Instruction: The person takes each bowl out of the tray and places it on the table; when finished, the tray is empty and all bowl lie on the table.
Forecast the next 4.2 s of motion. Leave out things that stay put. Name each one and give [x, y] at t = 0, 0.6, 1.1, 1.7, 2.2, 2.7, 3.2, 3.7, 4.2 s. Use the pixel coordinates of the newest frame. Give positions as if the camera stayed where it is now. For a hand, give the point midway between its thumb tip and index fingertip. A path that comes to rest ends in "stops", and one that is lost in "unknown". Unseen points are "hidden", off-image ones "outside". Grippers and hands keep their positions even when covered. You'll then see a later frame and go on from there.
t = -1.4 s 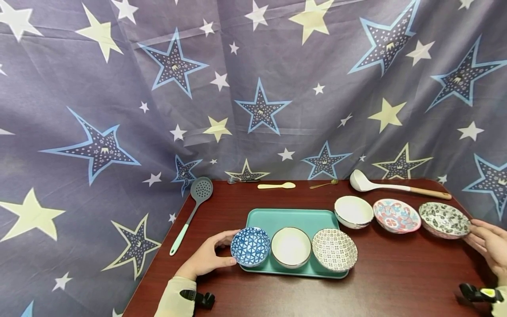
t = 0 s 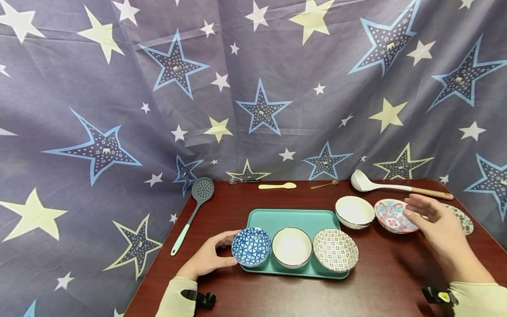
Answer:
brown checker-patterned bowl: [336, 251] [336, 251] [336, 251] [336, 251] [336, 251] [335, 251] [337, 250] [340, 248] [349, 244]
right hand: [398, 203] [359, 219] [341, 234] [334, 244] [332, 248] [331, 248] [332, 248] [334, 246] [344, 241]

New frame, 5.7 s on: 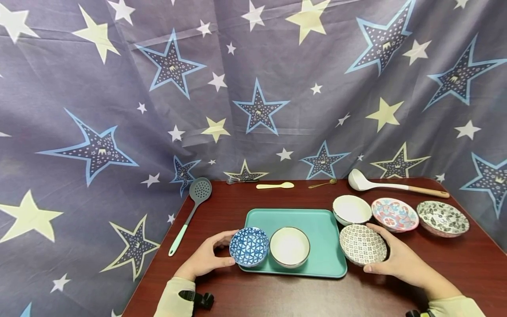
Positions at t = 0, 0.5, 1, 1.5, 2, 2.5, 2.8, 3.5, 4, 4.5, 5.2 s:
right hand: [359, 243] [359, 243] [360, 244] [358, 235] [338, 221] [318, 215] [308, 218] [296, 230] [290, 238] [289, 243] [289, 246]

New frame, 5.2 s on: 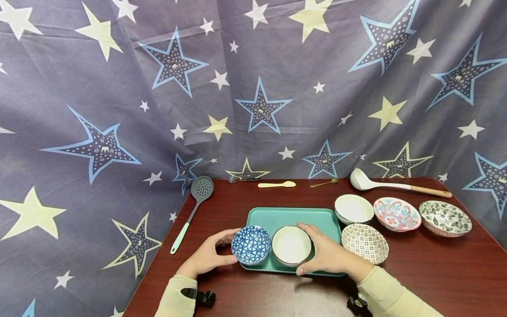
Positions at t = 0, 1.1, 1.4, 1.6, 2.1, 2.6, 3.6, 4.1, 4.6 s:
cream bowl with dark rim: [292, 246] [292, 246] [292, 246] [292, 246] [294, 243] [298, 235] [306, 222] [322, 217] [340, 222]
right hand: [291, 245] [289, 243] [288, 243] [288, 244] [291, 241] [294, 233] [303, 222] [318, 216] [335, 221]

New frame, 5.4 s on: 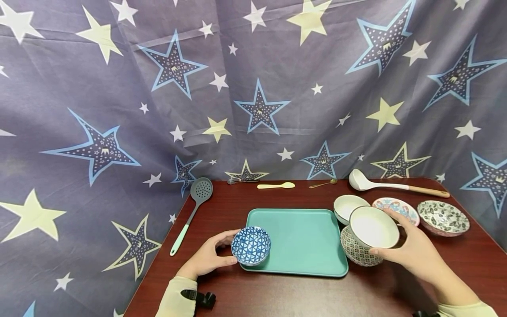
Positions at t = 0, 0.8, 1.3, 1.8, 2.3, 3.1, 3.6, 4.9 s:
cream bowl with dark rim: [374, 228] [402, 233] [420, 241] [424, 249] [421, 252] [419, 252] [416, 252] [415, 251]
right hand: [370, 226] [399, 231] [417, 238] [420, 246] [419, 247] [416, 249] [414, 249] [416, 222]

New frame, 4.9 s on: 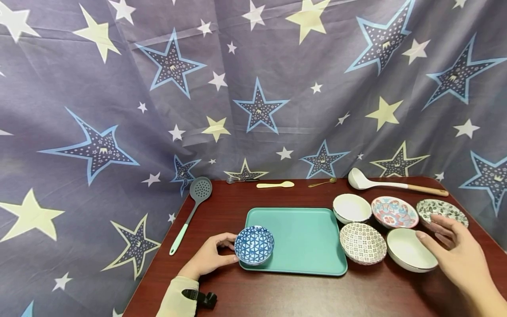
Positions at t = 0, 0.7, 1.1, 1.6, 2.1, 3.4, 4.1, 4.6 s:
right hand: [415, 221] [355, 210] [334, 209] [313, 211] [292, 220] [259, 241] [253, 242] [254, 240]

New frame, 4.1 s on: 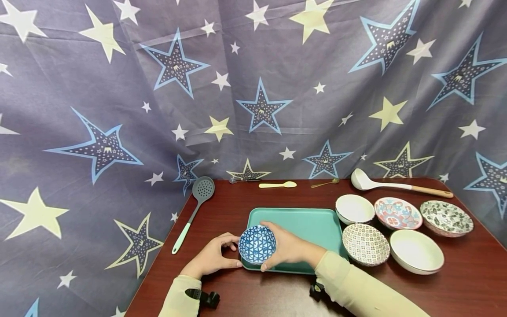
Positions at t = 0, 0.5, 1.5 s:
blue patterned bowl: [257, 245] [259, 241] [276, 226]
right hand: [255, 242] [256, 240] [273, 224]

